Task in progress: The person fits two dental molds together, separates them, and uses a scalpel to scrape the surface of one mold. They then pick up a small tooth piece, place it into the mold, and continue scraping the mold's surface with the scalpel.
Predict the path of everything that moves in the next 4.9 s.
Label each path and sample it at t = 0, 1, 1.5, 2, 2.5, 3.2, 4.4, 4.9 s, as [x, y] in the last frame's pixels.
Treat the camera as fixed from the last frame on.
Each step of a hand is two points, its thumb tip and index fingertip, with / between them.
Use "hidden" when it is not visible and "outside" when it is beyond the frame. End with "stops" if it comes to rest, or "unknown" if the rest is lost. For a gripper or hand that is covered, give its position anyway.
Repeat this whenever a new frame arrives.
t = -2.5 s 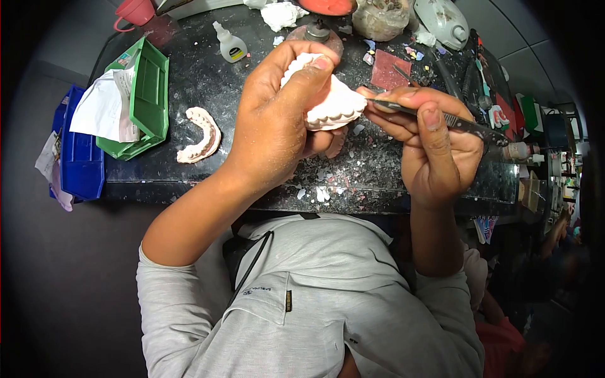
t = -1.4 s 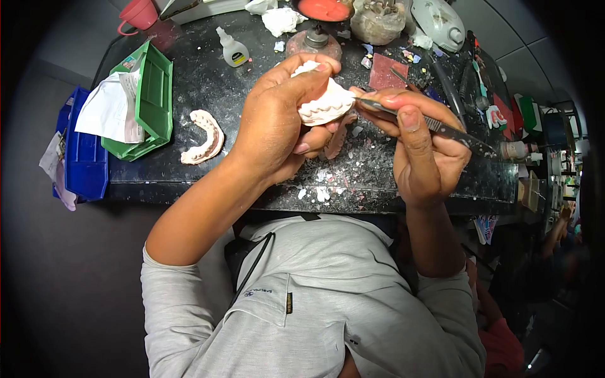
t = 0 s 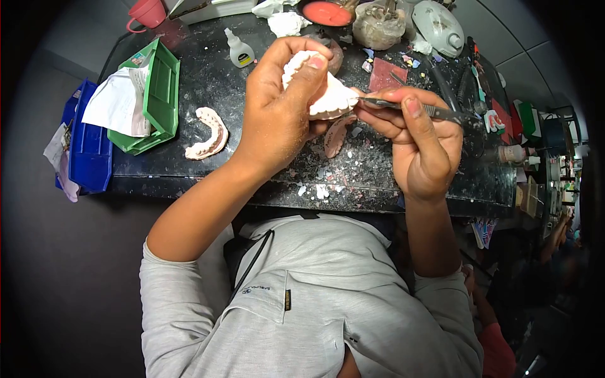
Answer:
upper dental mold with full palate: [323, 92] [327, 90] [332, 88] [331, 89] [330, 91] [336, 93] [328, 87] [330, 86]
left hand: [321, 53]/[326, 52] [313, 54]/[329, 55] [318, 51]/[327, 49] [319, 57]/[318, 47] [317, 63]/[313, 48] [322, 70]/[311, 50] [332, 68]/[315, 48] [334, 69]/[318, 48]
right hand: [416, 100]/[385, 96] [409, 101]/[386, 87] [423, 102]/[398, 86] [423, 104]/[399, 90] [416, 101]/[391, 92] [412, 103]/[387, 90] [413, 99]/[389, 82] [423, 99]/[398, 85]

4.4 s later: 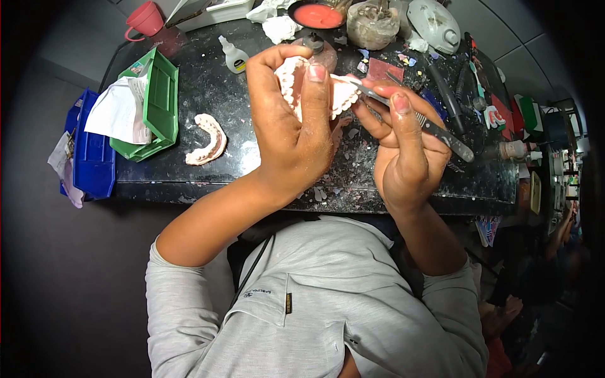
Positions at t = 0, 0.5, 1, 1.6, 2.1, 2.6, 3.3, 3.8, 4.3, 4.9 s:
upper dental mold with full palate: [318, 91] [320, 89] [324, 95] [336, 98] [332, 93] [336, 92] [344, 93] [326, 86] [308, 88] [307, 88]
metal scalpel: [415, 116] [419, 112] [415, 110] [420, 108] [423, 105] [425, 105] [424, 103] [425, 107] [408, 157] [393, 165]
left hand: [321, 72]/[304, 53] [322, 73]/[307, 53] [326, 80]/[301, 57] [371, 105]/[325, 56] [372, 106]/[319, 56] [374, 110]/[324, 55] [374, 110]/[334, 54] [363, 102]/[312, 49] [361, 99]/[317, 53] [354, 98]/[314, 55]
right hand: [405, 98]/[379, 83] [415, 98]/[389, 85] [409, 96]/[385, 81] [416, 91]/[393, 77] [424, 92]/[400, 78] [425, 92]/[401, 77] [423, 91]/[400, 79] [434, 96]/[396, 82] [370, 123]/[379, 104] [364, 117]/[368, 100]

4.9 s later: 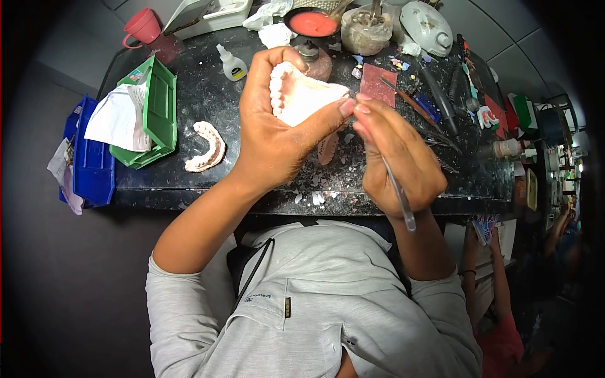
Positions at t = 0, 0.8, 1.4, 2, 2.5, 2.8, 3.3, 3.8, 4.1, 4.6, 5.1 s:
upper dental mold with full palate: [303, 95] [304, 98] [280, 80] [304, 81] [314, 77] [335, 87] [340, 93] [340, 97] [341, 99] [343, 99] [333, 86]
metal scalpel: [388, 167] [392, 165] [400, 118] hidden hidden hidden hidden hidden hidden hidden hidden
horseshoe-shaped lower dental mold: [327, 148] [327, 148] [327, 148] [357, 121] [405, 76] [387, 92] [373, 96] [367, 101] [364, 101] [365, 101] [357, 99]
left hand: [349, 105]/[310, 63] [348, 115]/[314, 74] [319, 67]/[292, 60] [273, 63]/[310, 51] [297, 64]/[318, 49] [339, 102]/[339, 63] [346, 110]/[344, 66] [350, 119]/[350, 66] [351, 125]/[354, 68] [355, 128]/[359, 71] [334, 92]/[344, 67]
right hand: [358, 123]/[362, 105] [367, 114]/[366, 104] [398, 126]/[413, 122] [352, 133]/[357, 103] [442, 77]/[393, 63] [382, 122]/[394, 62] [365, 128]/[383, 66] [363, 130]/[375, 70] [360, 127]/[374, 70] [358, 126]/[373, 71] [354, 126]/[366, 78]

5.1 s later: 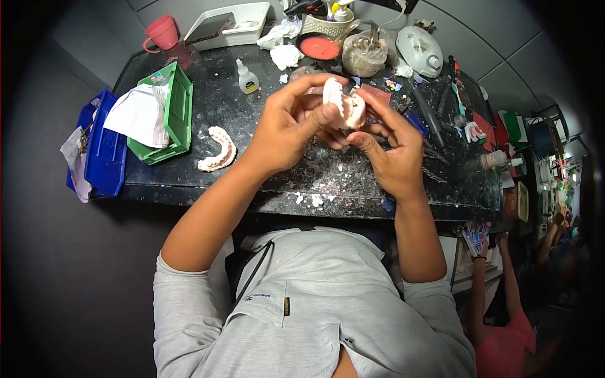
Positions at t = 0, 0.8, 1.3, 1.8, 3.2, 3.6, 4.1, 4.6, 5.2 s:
upper dental mold with full palate: [335, 100] [337, 114] [343, 122] [344, 123] [347, 117] [348, 118] [347, 117] [346, 116] [316, 101]
horseshoe-shaped lower dental mold: [354, 111] [354, 113] [357, 130] [359, 131] [363, 129] [364, 130] [363, 130] [364, 130] [437, 108]
left hand: [335, 104]/[344, 85] [345, 122]/[353, 98] [344, 120]/[355, 99] [346, 118]/[358, 100] [352, 125]/[354, 86] [352, 132]/[356, 91] [352, 130]/[357, 91] [353, 132]/[355, 91] [325, 117]/[319, 87]
right hand: [350, 134]/[362, 96] [361, 129]/[357, 107] [361, 141]/[358, 118] [361, 140]/[360, 114] [369, 130]/[365, 110] [371, 131]/[365, 111] [368, 133]/[363, 110] [369, 132]/[365, 109] [447, 107]/[436, 92]

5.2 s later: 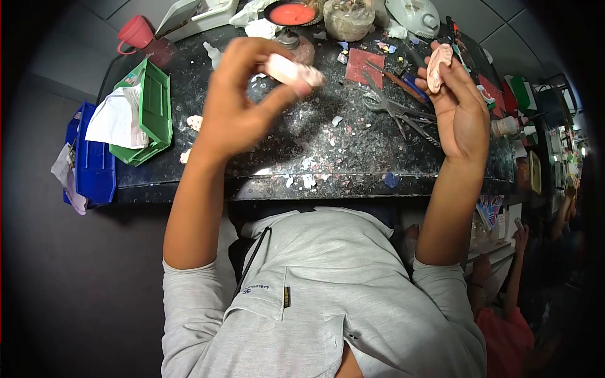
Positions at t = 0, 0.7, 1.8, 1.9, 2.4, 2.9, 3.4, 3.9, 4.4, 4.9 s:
upper dental mold with full palate: [291, 72] [302, 135] [296, 145] stops
horseshoe-shaped lower dental mold: [438, 67] [357, 78] [283, 58] [282, 57] [274, 53] [273, 54] [280, 58] [308, 71] stops
small yellowish tooth piece: hidden [305, 88] [317, 80] [323, 87] [326, 91] [319, 76] [329, 74] [320, 67] [321, 72] [321, 72]
left hand: [303, 88]/[290, 55] [302, 150]/[300, 118] [261, 52]/[260, 49] [259, 51]/[259, 49] [252, 50]/[252, 43] [250, 48]/[251, 47] [259, 51]/[259, 50] [294, 68]/[292, 66] [296, 72]/[291, 69] [297, 74]/[289, 73]
right hand: [449, 66]/[435, 50] [353, 83]/[352, 69] [324, 78]/[326, 73] [334, 74]/[335, 69] [332, 89]/[330, 82] [326, 80]/[324, 72] [337, 82]/[323, 65] [321, 73]/[317, 63] [320, 77]/[320, 64] [323, 79]/[327, 67]

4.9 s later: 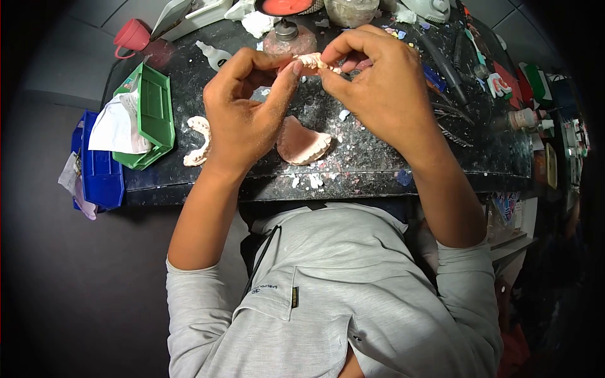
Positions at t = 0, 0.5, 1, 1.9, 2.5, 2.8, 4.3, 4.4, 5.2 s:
horseshoe-shaped lower dental mold: [312, 64] [314, 65] [313, 65] [314, 65] [314, 66] [312, 66] [303, 93] stops
small yellowish tooth piece: [321, 64] [321, 63] [322, 64] [322, 65] [322, 65] [320, 63] [314, 90] stops
right hand: [325, 71]/[329, 58] [323, 70]/[330, 57] [326, 74]/[330, 59] [325, 76]/[326, 59] [324, 75]/[325, 60] [322, 77]/[324, 53] [322, 81]/[318, 88] stops

